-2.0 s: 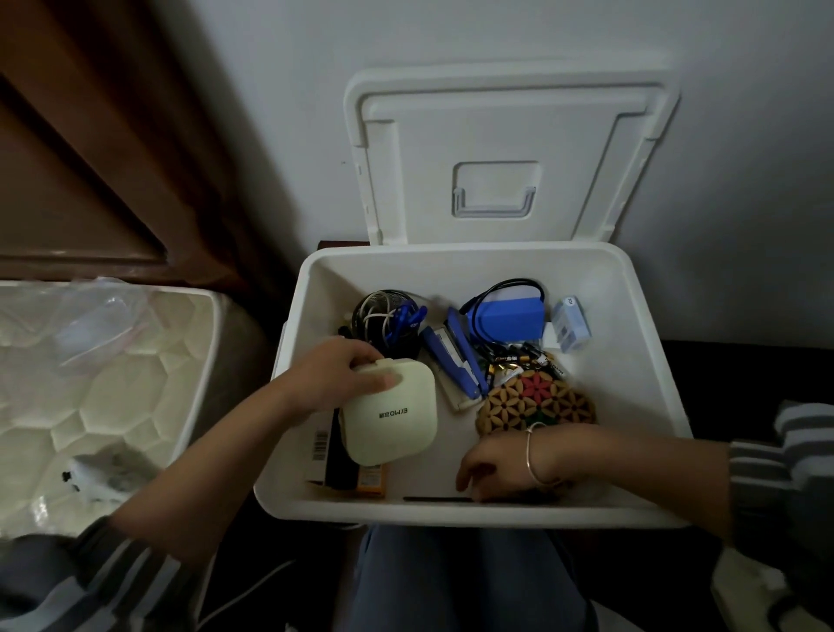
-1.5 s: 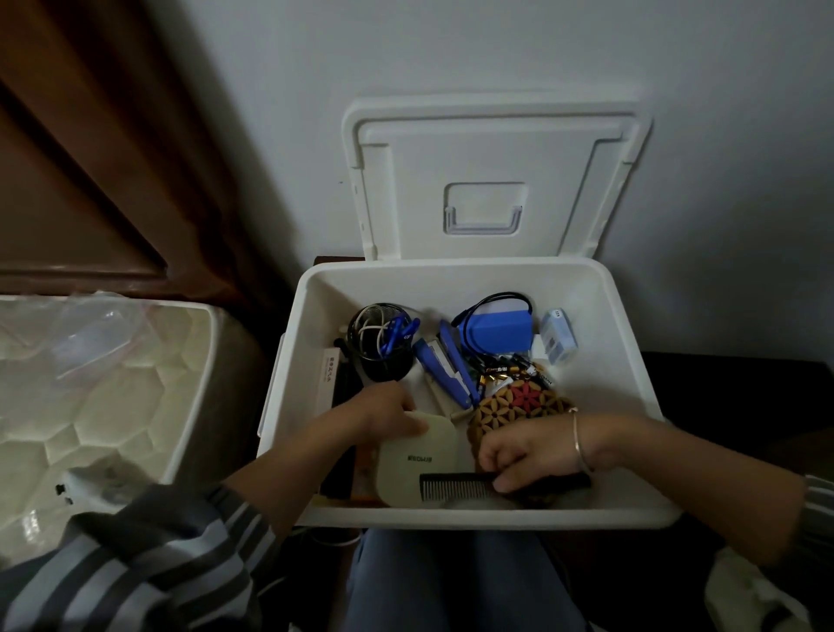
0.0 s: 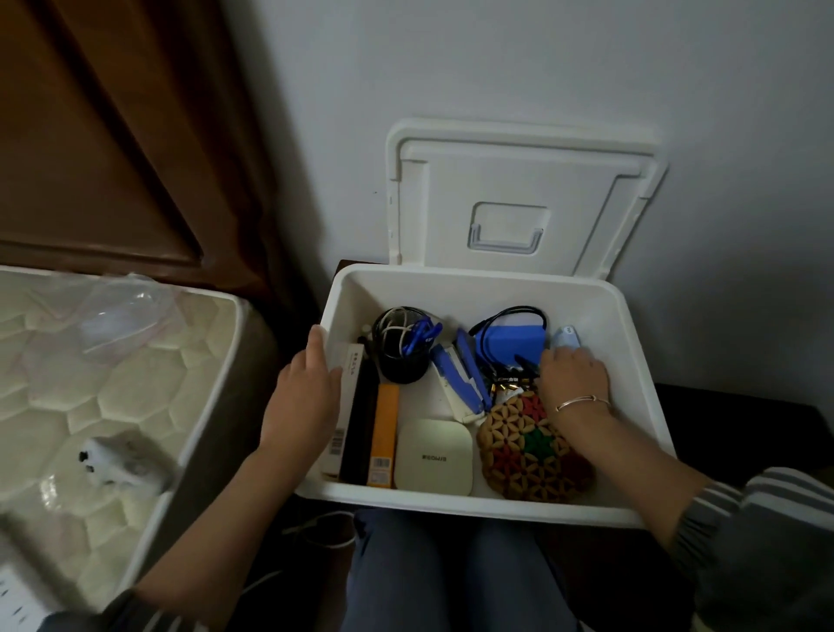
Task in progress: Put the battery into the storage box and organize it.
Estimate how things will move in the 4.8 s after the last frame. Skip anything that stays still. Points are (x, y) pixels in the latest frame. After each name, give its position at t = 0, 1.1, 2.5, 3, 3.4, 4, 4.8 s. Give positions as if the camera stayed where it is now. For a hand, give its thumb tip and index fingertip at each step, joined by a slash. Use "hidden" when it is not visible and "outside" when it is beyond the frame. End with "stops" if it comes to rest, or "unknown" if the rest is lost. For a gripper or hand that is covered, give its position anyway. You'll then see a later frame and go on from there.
blue stapler: (463, 373) (505, 363) (549, 312) (587, 288) (650, 273) (605, 286) (549, 302)
blue battery pack with black cable: (511, 345) (511, 345) (511, 345) (534, 342) (540, 337) (459, 478) (457, 473)
left hand: (338, 366)/(315, 322) (424, 382)/(427, 355) (489, 351)/(482, 319) (527, 314)/(522, 332) (521, 287)/(518, 317) (467, 408)/(450, 449) (462, 436)/(457, 449)
right hand: (544, 373)/(550, 355) (502, 376)/(506, 368) (549, 330)/(543, 317) (580, 304)/(571, 294) (624, 293)/(634, 282) (583, 301)/(592, 296) (538, 319)/(543, 307)

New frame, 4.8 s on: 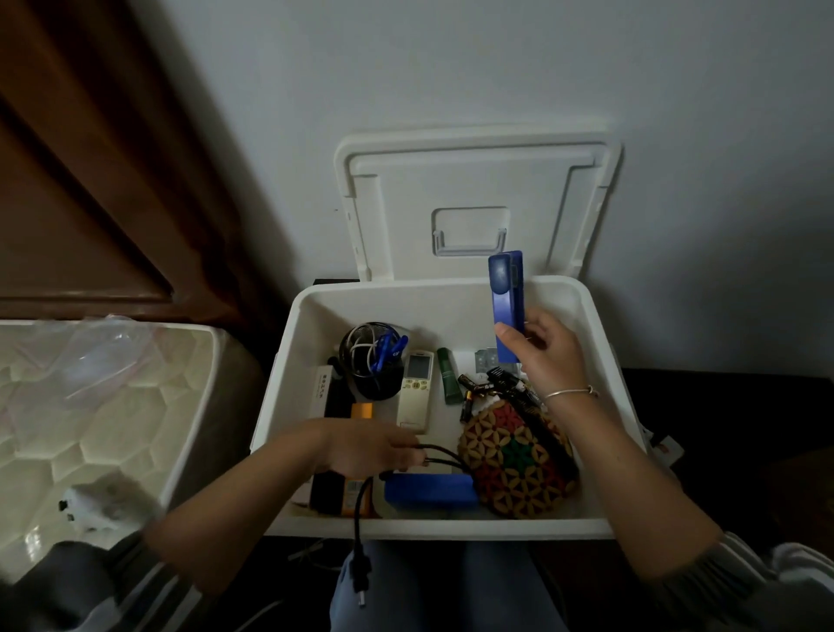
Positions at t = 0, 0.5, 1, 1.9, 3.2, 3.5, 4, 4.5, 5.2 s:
blue stapler: (507, 306) (519, 312) (522, 309) (529, 306) (478, 333) (464, 384) (447, 385) (445, 389) (440, 370)
small green tube: (450, 375) (450, 375) (452, 357) hidden (381, 337) (292, 357) (292, 355) (297, 353) (323, 359)
pair of black and orange batteries: (467, 405) (467, 405) hidden hidden (407, 352) (321, 339) (319, 337) (326, 337) (360, 353)
left hand: (426, 454)/(426, 467) (464, 374)/(454, 374) (479, 392)/(449, 352) (480, 391)/(478, 375) (401, 345)/(396, 336) (317, 347)/(307, 341) (316, 346)/(306, 342) (319, 347)/(308, 342) (347, 354)/(342, 343)
right hand: (497, 324)/(503, 311) (506, 322)/(511, 316) (509, 318)/(516, 313) (516, 314)/(522, 309) (484, 345)/(474, 343) (461, 395)/(466, 399) (434, 395)/(454, 400) (440, 396)/(448, 399) (380, 390)/(383, 352)

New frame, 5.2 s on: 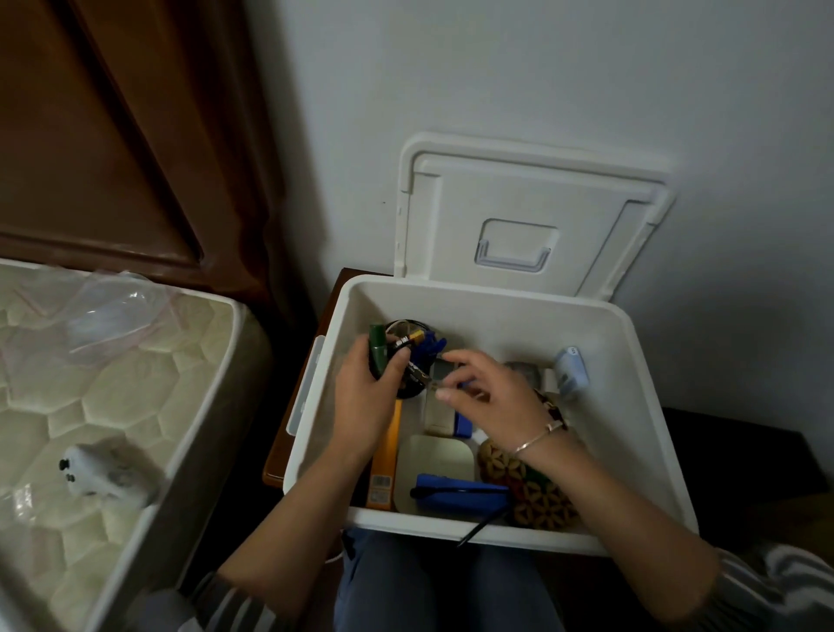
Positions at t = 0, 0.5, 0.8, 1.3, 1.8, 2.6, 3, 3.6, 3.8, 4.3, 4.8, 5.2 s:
small green tube: (378, 349) (446, 380) (471, 379) (488, 378) hidden hidden hidden hidden hidden (480, 387) stops
pair of black and orange batteries: (410, 349) (478, 402) (500, 409) (578, 326) (594, 318) (599, 316) (600, 316) (605, 313) (614, 309) stops
small clear gray case: (523, 374) (523, 374) (523, 374) (523, 374) (523, 374) (523, 374) (535, 374) (539, 355) (549, 341) (457, 450) (464, 452) (464, 452)
left hand: (403, 348)/(397, 336) (469, 399)/(470, 385) (494, 398)/(489, 390) (498, 381)/(497, 391) (502, 386)/(493, 370) (521, 364)/(503, 367) (515, 376)/(499, 375) (520, 358)/(521, 346) (538, 345)/(536, 334) (447, 445)/(449, 432) (541, 386)/(522, 368) (537, 394)/(532, 393)
right hand: (435, 389)/(438, 351) (480, 420)/(475, 388) (492, 422)/(492, 409) (570, 340)/(568, 326) (587, 326)/(587, 312) (591, 325)/(592, 309) (591, 325)/(594, 309) (597, 322)/(601, 306) (603, 318)/(607, 300) stops

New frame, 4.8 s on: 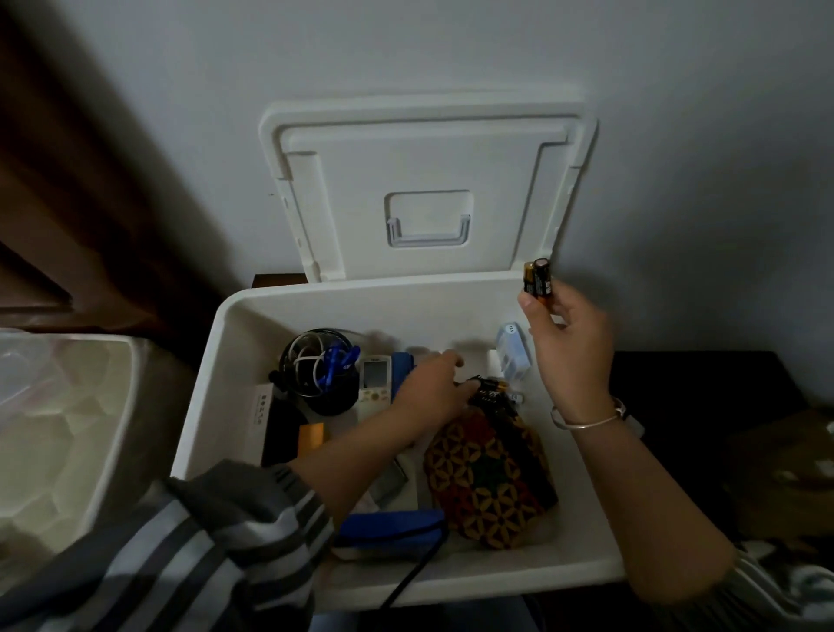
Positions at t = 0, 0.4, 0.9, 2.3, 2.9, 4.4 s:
white plug charger: (495, 364) (495, 364) (495, 364) (508, 365) (463, 399) (462, 464)
left hand: (478, 377)/(459, 357) (476, 385)/(472, 385) (492, 369)/(484, 348) (518, 385)/(507, 346) (472, 416)/(466, 378) (484, 373)/(499, 347)

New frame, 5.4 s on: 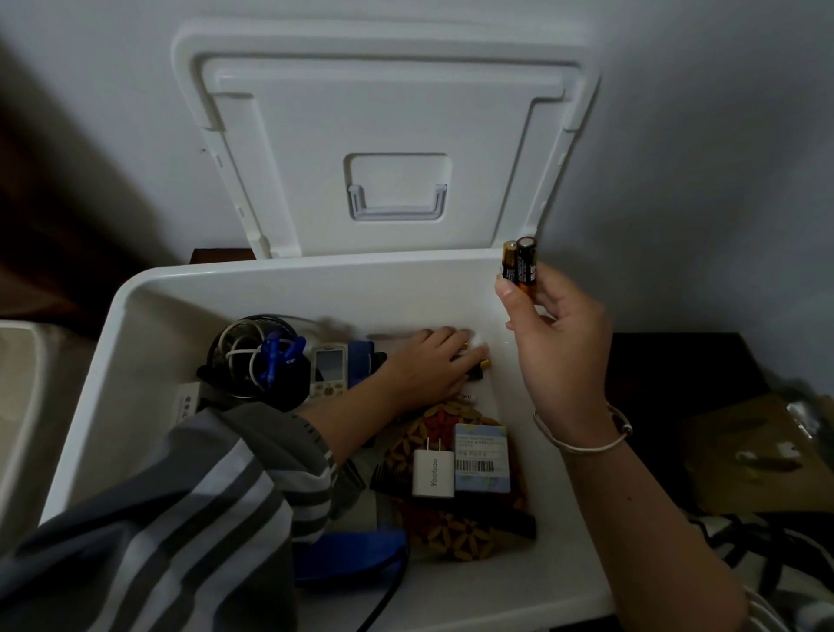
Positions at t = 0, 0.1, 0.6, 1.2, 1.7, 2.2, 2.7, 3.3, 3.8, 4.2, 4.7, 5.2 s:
blue battery pack with black cable: (348, 555) (348, 555) (348, 555) (348, 555) (348, 555) (348, 555) (348, 555) (348, 555) (348, 555) (344, 547) (341, 530) (440, 419)
pair of black and orange batteries: (519, 263) (519, 263) (518, 263) (516, 264) (519, 262) (449, 292) (265, 564) outside (139, 520) (170, 495) (140, 495) (132, 496)
handful of batteries: (472, 370) (473, 370) (470, 371) (469, 356) (419, 361) (320, 370) (260, 625) outside (135, 546) (165, 516) (138, 516) (128, 516)
left hand: (464, 376)/(474, 346) (469, 378)/(475, 349) (468, 391)/(481, 344) (460, 370)/(485, 346) (467, 357)/(485, 330) (333, 323)/(331, 328) (192, 497)/(331, 528) (81, 607)/outside (144, 479)/(176, 462) (185, 447)/(194, 452) (140, 449)/(164, 443) (127, 445)/(145, 445)
right hand: (505, 277)/(511, 248) (505, 277)/(514, 247) (504, 279)/(509, 249) (501, 280)/(508, 250) (504, 277)/(510, 248) (438, 318)/(433, 325) (298, 587)/(305, 548) outside (353, 587)/(357, 546) (421, 557)/(375, 533) (359, 543)/(365, 528) (471, 430)/(467, 442)

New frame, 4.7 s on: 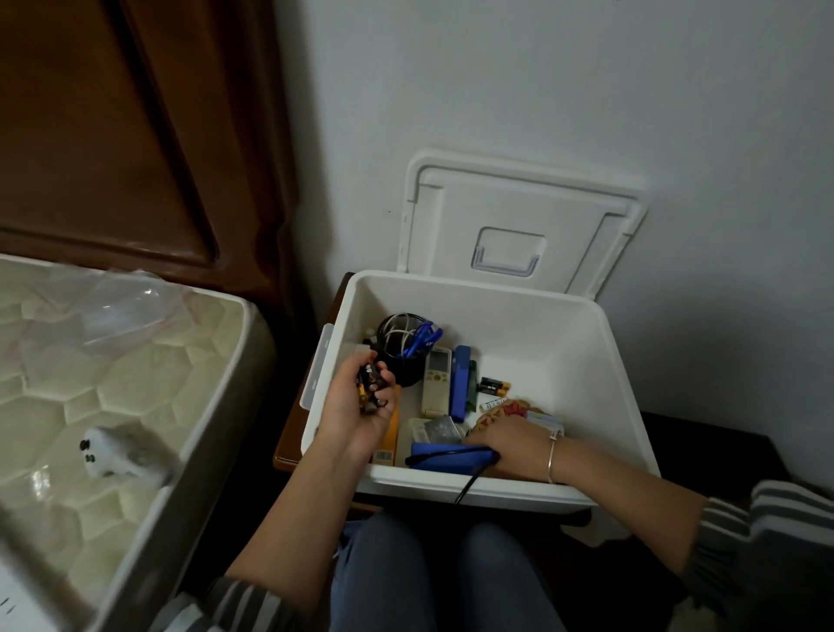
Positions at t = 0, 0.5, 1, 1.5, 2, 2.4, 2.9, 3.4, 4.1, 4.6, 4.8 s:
blue battery pack with black cable: (451, 457) (536, 384) (550, 368) (545, 371) (546, 375) (546, 387) (551, 375) (544, 382) (548, 371) (552, 364) (552, 364)
left hand: (379, 354)/(387, 356) (376, 348)/(383, 351) (379, 351)/(388, 352) (384, 352)/(392, 352) (385, 351)/(392, 354) (386, 353)/(393, 355) (389, 351)/(396, 356) (390, 353)/(396, 353) (391, 354)/(395, 354) stops
right hand: (467, 462)/(468, 459) (555, 393)/(554, 399) (553, 369)/(558, 387) (546, 381)/(550, 397) (538, 379)/(549, 367) (506, 376)/(518, 355) (576, 344)/(577, 355) (546, 369)/(540, 347) (553, 400)/(550, 391) (492, 384)/(492, 373) (492, 407)/(494, 378)

